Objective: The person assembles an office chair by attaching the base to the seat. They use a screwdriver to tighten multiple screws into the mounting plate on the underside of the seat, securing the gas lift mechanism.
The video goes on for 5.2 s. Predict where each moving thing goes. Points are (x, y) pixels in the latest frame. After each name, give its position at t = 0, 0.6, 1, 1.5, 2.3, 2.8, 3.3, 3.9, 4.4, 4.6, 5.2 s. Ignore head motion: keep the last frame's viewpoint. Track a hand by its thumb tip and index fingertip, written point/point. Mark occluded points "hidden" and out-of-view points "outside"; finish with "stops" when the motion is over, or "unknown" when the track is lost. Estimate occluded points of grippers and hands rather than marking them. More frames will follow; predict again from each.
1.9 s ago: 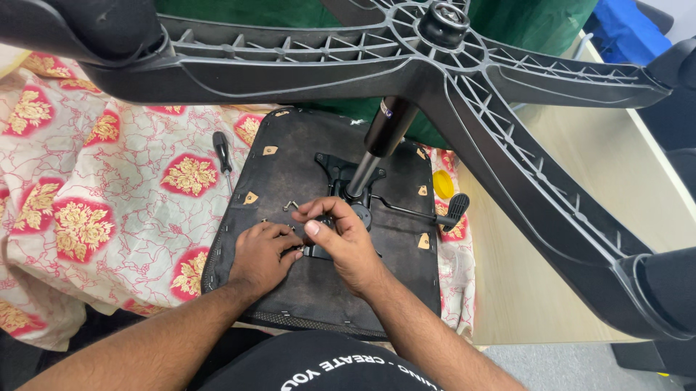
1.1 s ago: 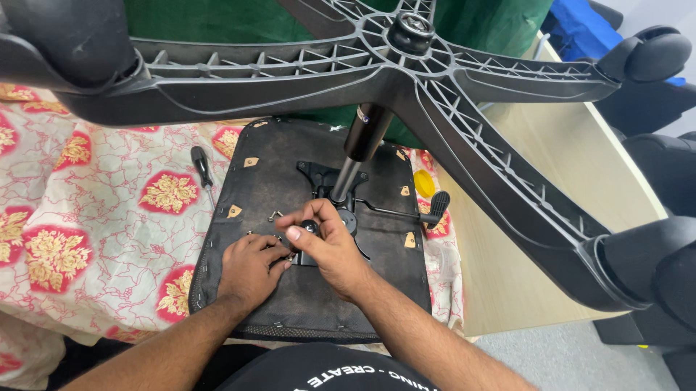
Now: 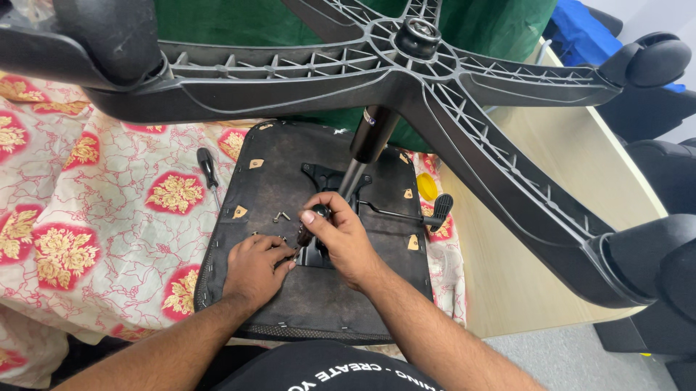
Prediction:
black-handled screwdriver: (309, 228) (303, 227) (306, 224) (323, 226) (318, 225) (297, 226) (297, 226) (303, 224) (297, 229) (298, 226) (296, 234)
right hand: (308, 213)/(306, 207) (302, 220)/(291, 215) (288, 231)/(297, 212) (319, 217)/(330, 201) (314, 217)/(326, 202) (303, 222)/(290, 195) (273, 234)/(295, 218) (312, 193)/(294, 199) (294, 200)/(287, 206) (311, 197)/(285, 203) (293, 210)/(285, 211)

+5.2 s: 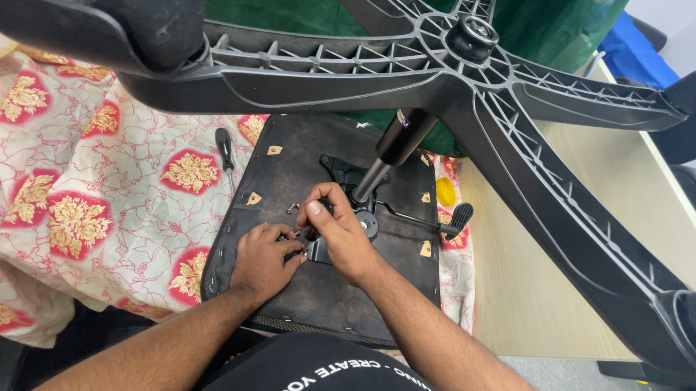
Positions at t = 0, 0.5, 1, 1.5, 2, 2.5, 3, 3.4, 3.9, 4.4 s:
black-handled screwdriver: (312, 228) (309, 229) (322, 222) (318, 228) (318, 229) (327, 230) (321, 230) (321, 225) (323, 217) (326, 224)
right hand: (313, 202)/(303, 201) (311, 212)/(299, 206) (343, 199)/(317, 194) (325, 203)/(315, 203) (323, 218)/(315, 206) (325, 220)/(328, 209) (332, 209)/(316, 206) (313, 236)/(311, 212) (307, 228)/(315, 191) (320, 233)/(324, 211)

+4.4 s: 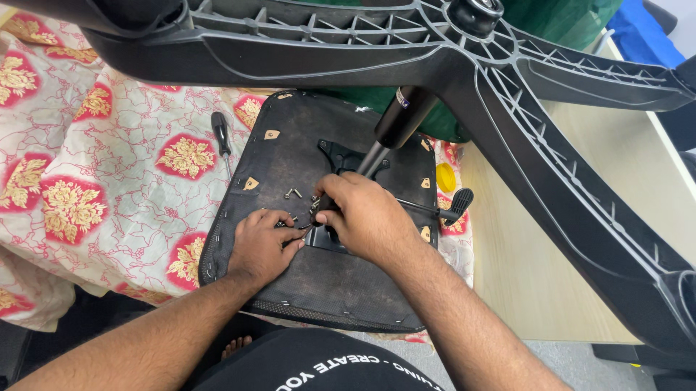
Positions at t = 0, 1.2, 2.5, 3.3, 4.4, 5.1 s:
black-handled screwdriver: (324, 209) (362, 222) (393, 249) (410, 250) (450, 247) (419, 262)
left hand: (301, 244)/(302, 234) (296, 234)/(300, 225) (279, 236)/(277, 220) (297, 179)/(298, 175) (365, 268)/(367, 260) (365, 274)/(360, 267)
right hand: (318, 218)/(322, 195) (360, 227)/(372, 206) (395, 257)/(405, 241) (415, 258)/(423, 240) (459, 250)/(477, 242) (408, 281)/(407, 276)

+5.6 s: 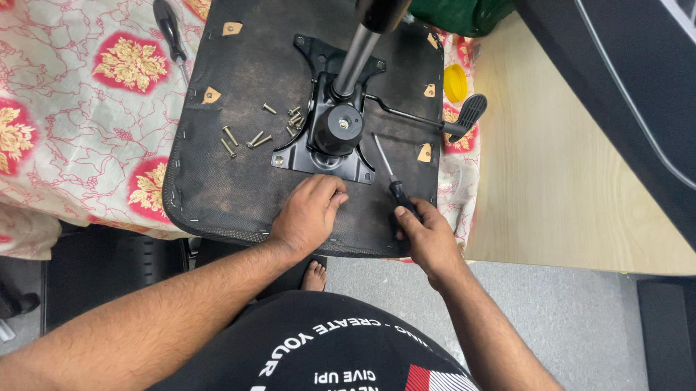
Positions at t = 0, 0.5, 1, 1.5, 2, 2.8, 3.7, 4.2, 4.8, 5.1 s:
black-handled screwdriver: (399, 193) (369, 196) (408, 199) (401, 178) (397, 181) (398, 168) (399, 170) (397, 172) (409, 178) (407, 176)
left hand: (347, 197)/(342, 191) (344, 201)/(338, 198) (298, 173)/(304, 171) (365, 163)/(337, 103) (357, 161)/(334, 104) (359, 161)/(332, 106) (357, 161)/(328, 106) (353, 155)/(321, 100) (353, 168)/(354, 163) (363, 174)/(356, 171)
right hand: (400, 211)/(399, 208) (358, 217)/(377, 209) (396, 219)/(399, 207) (382, 190)/(384, 173) (378, 200)/(378, 176) (369, 172)/(377, 184) (373, 174)/(379, 179) (371, 176)/(382, 181) (388, 187)/(396, 176) (387, 187)/(393, 176)

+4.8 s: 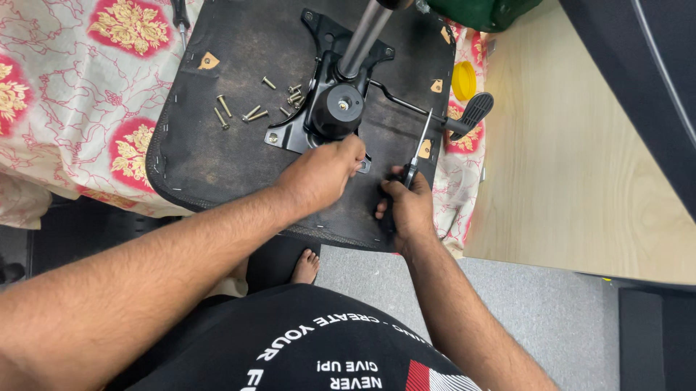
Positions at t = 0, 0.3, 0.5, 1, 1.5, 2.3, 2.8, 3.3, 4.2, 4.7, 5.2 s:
black-handled screwdriver: (408, 175) (407, 173) (405, 172) (403, 174) (404, 174) (404, 176) (424, 172) (443, 153) (423, 143) (427, 144) (430, 145)
left hand: (352, 160)/(353, 155) (362, 167)/(355, 163) (359, 159)/(359, 157) (367, 166)/(361, 157) (366, 164)/(363, 157) (354, 164)/(354, 156) (368, 164)/(360, 159) stops
right hand: (386, 182)/(395, 172) (386, 182)/(392, 171) (384, 182)/(391, 171) (383, 185)/(389, 173) (383, 184)/(388, 172) (383, 187)/(389, 173) (421, 194)/(441, 171) (446, 152)/(485, 122) (427, 147)/(450, 112) (429, 148)/(454, 115) (433, 150)/(458, 117)

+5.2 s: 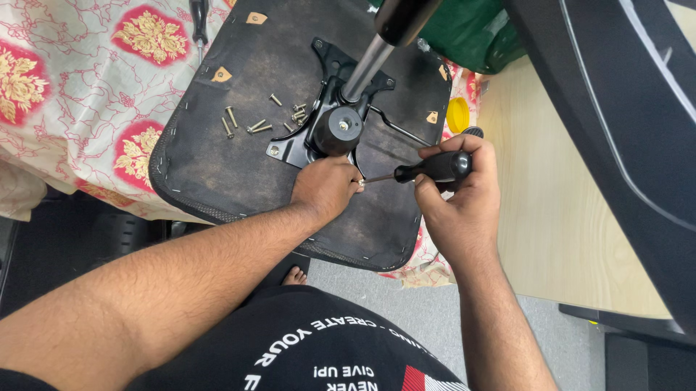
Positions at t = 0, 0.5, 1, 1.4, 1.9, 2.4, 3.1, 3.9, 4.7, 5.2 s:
black-handled screwdriver: (420, 171) (420, 172) (416, 170) (408, 168) (412, 169) (420, 188) (463, 220) (442, 213) (402, 198) (396, 187)
short silver screw: (360, 182) (362, 183) (363, 183) (366, 183) (366, 184) (391, 212) stops
left hand: (363, 189)/(355, 185) (363, 189)/(355, 185) (364, 189)/(356, 185) (364, 192)/(360, 185) (363, 192)/(359, 185) (362, 192)/(358, 188) (344, 196)/(335, 179) (341, 162)/(319, 116) (351, 174)/(318, 109) (353, 171)/(320, 114)
right hand: (422, 175)/(446, 147) (423, 178)/(446, 149) (418, 176)/(440, 147) (406, 166)/(426, 151) (419, 138)/(434, 139) (465, 169)/(436, 162) (507, 217)/(511, 212) (484, 224)/(483, 211) (417, 191)/(422, 194) (403, 175)/(412, 177)

